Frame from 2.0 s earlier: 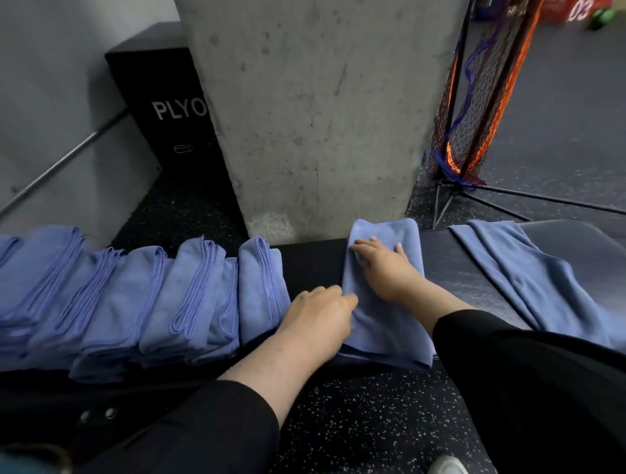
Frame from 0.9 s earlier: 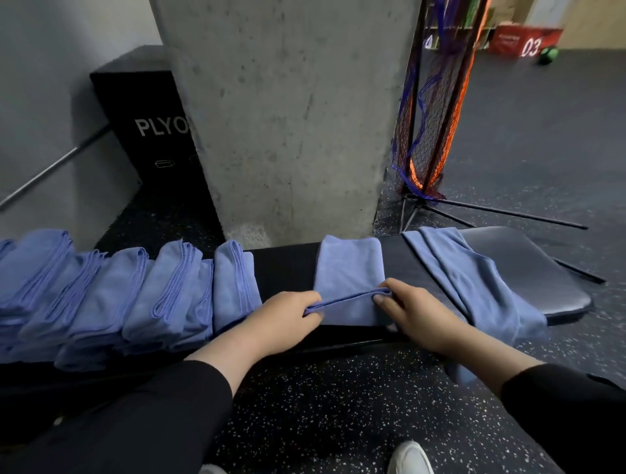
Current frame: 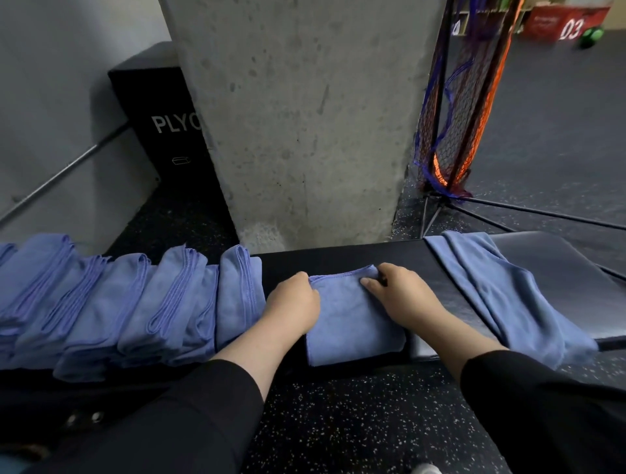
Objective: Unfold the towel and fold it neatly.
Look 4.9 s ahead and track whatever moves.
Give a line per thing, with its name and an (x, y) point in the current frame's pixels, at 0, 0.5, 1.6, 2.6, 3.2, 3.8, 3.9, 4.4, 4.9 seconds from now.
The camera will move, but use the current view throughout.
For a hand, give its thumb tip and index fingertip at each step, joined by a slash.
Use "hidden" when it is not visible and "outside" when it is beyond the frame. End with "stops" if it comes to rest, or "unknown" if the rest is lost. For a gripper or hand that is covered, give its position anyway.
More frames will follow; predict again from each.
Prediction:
blue microfiber towel: (352, 318) (348, 319) (350, 322) (360, 299) (265, 273) (214, 283) (216, 281) (196, 256) (221, 280)
blue microfiber towel: (509, 296) (509, 296) (509, 296) (509, 296) (509, 296) (509, 296) (509, 296) (509, 296) (501, 307)
left hand: (306, 288)/(304, 295) (341, 324)/(334, 300) (331, 321)/(319, 322) (351, 317)/(338, 278) (254, 290)/(249, 274) (199, 314)/(212, 296) (201, 314)/(215, 298) (230, 279)/(247, 256) (376, 315)/(375, 289)
right hand: (365, 277)/(385, 288) (361, 297)/(355, 296) (371, 335)/(376, 313) (376, 286)/(379, 274) (290, 248)/(288, 241) (226, 262)/(241, 260) (226, 262)/(243, 249) (298, 256)/(305, 249) (512, 316)/(526, 300)

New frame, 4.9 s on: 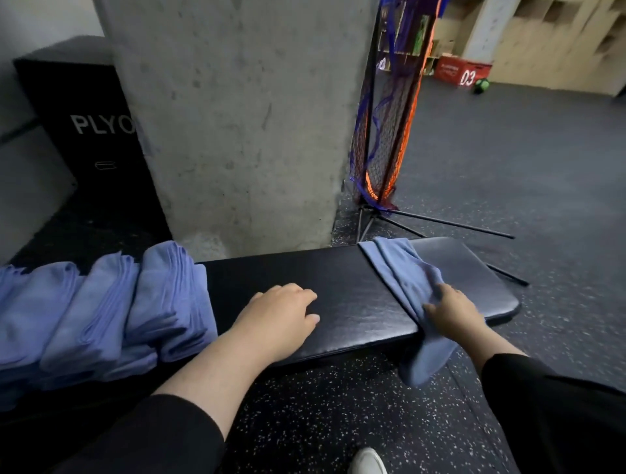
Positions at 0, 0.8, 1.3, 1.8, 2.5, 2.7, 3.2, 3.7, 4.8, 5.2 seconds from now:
blue microfiber towel: (419, 298) (344, 292) (310, 290) (329, 280) (317, 284) (319, 276) (313, 272) (310, 251) (319, 258) (325, 296)
left hand: (318, 308)/(317, 287) (315, 278)/(316, 294) (287, 259)/(292, 271) (263, 254)/(272, 243) (283, 324)/(283, 324) (296, 299)/(296, 308) (272, 266)/(259, 275) (243, 236)/(254, 240) (249, 244)/(245, 255) (276, 325)/(264, 335)
right hand: (427, 305)/(436, 291) (339, 244)/(341, 253) (336, 242)/(340, 243) (366, 236)/(366, 239) (345, 328)/(345, 312) (331, 324)/(336, 302) (360, 279)/(358, 280) (370, 227)/(361, 229) (374, 254)/(374, 263) (388, 306)/(395, 314)

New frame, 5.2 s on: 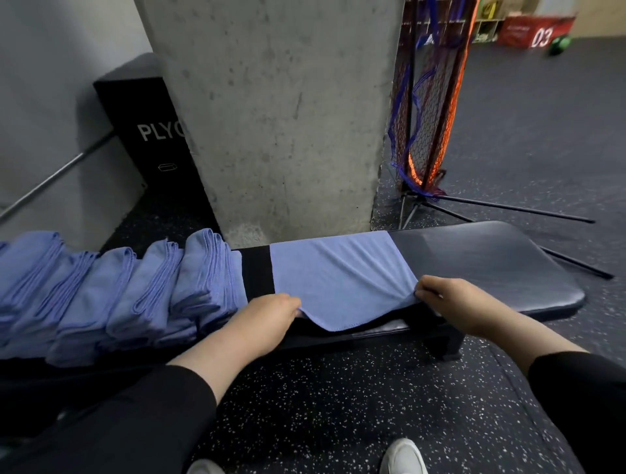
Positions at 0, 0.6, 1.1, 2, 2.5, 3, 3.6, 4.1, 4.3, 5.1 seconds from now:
blue microfiber towel: (342, 279) (353, 295) (337, 283) (349, 303) (342, 298) (339, 304) (340, 300) (339, 315) stops
left hand: (301, 307)/(289, 316) (280, 300)/(274, 318) (293, 260)/(289, 275) (276, 272)/(271, 282) (291, 251)/(288, 264) (287, 291)/(286, 300) (284, 248)/(283, 262) (281, 278)/(280, 292) (275, 270)/(273, 284) (267, 252)/(272, 255)
right hand: (417, 293)/(425, 301) (433, 278)/(443, 296) (369, 260)/(378, 271) (420, 246)/(420, 259) (382, 249)/(387, 263) (391, 281)/(400, 297) (380, 242)/(383, 258) (394, 271)/(405, 288) (398, 256)/(399, 274) (395, 235)/(401, 248)

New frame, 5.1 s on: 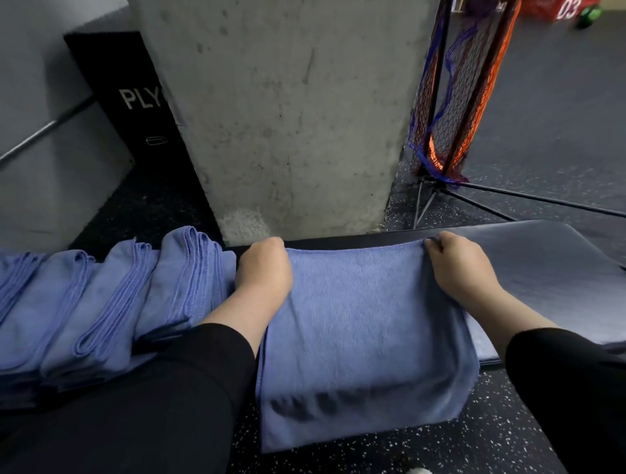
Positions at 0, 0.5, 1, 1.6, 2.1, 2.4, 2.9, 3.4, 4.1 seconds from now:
blue microfiber towel: (362, 337) (362, 336) (372, 341) (441, 361) (392, 287) (376, 318) (366, 311) (372, 312) (387, 341)
left hand: (268, 255)/(274, 258) (286, 265)/(292, 265) (275, 258)/(275, 263) (205, 217)/(211, 242) (269, 180)/(273, 177) (348, 305)/(346, 283) (335, 283)/(333, 257) (351, 430)/(337, 367) (295, 383)/(271, 401)
right hand: (431, 238)/(437, 254) (421, 269)/(420, 260) (472, 265)/(484, 265) outside (495, 157)/(501, 158) (404, 279)/(407, 279) (384, 273)/(388, 247) (452, 408)/(437, 361) (511, 357)/(513, 377)

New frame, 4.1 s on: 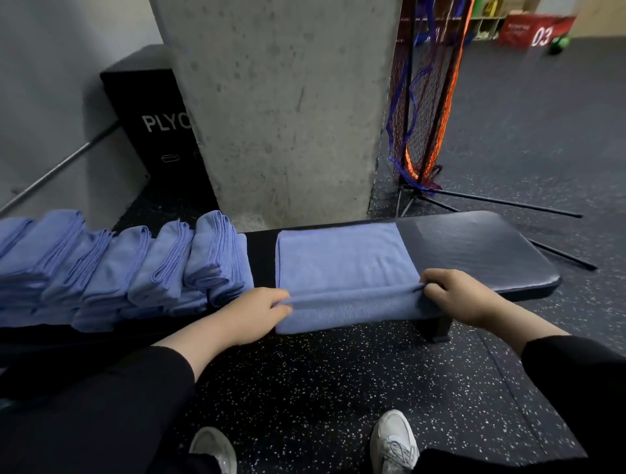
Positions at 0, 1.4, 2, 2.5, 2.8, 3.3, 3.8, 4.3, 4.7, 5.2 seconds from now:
blue microfiber towel: (349, 279) (351, 292) (333, 270) (324, 269) (324, 267) (323, 265) (324, 288) (321, 277) stops
left hand: (289, 306)/(273, 316) (295, 261)/(295, 263) (291, 276)/(286, 270) (287, 296)/(283, 296) (304, 310)/(314, 288) (311, 324)/(308, 285) (293, 287)/(286, 296) (282, 249)/(278, 256) (312, 272)/(312, 259) (312, 303)/(307, 274)
right hand: (432, 288)/(430, 297) (400, 258)/(402, 248) (346, 243)/(348, 231) (338, 272)/(332, 258) (347, 284)/(348, 289) (359, 292)/(356, 287) (359, 278)/(367, 292) (345, 244)/(355, 254) (334, 255)/(333, 249) (348, 309)/(340, 283)

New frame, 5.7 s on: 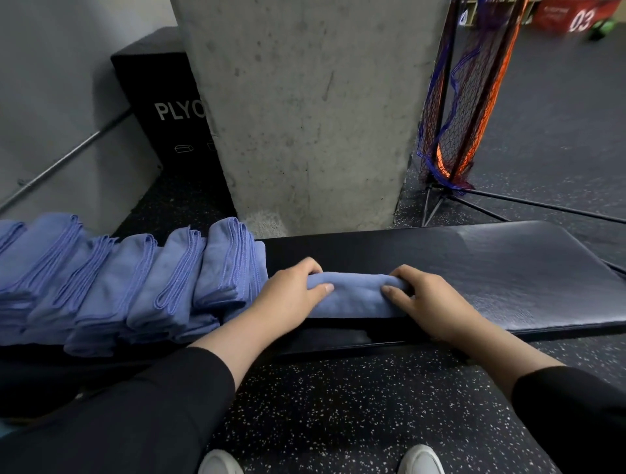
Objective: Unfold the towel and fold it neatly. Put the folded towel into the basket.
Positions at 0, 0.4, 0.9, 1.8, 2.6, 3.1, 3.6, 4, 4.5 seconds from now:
blue microfiber towel: (356, 295) (360, 293) (367, 272) (297, 263) (225, 344) hidden hidden hidden hidden
teal plastic basket: (2, 451) (2, 451) (2, 451) (2, 451) (2, 451) (2, 451) (13, 468) (28, 465) (3, 461)
left hand: (331, 283)/(320, 282) (344, 292)/(337, 278) (348, 298)/(335, 277) (287, 296)/(288, 302) (56, 294)/(92, 278) outside outside outside outside
right hand: (385, 288)/(391, 288) (378, 285)/(380, 287) (385, 265)/(390, 263) (302, 239)/(306, 248) (167, 256)/(160, 258) outside outside outside outside

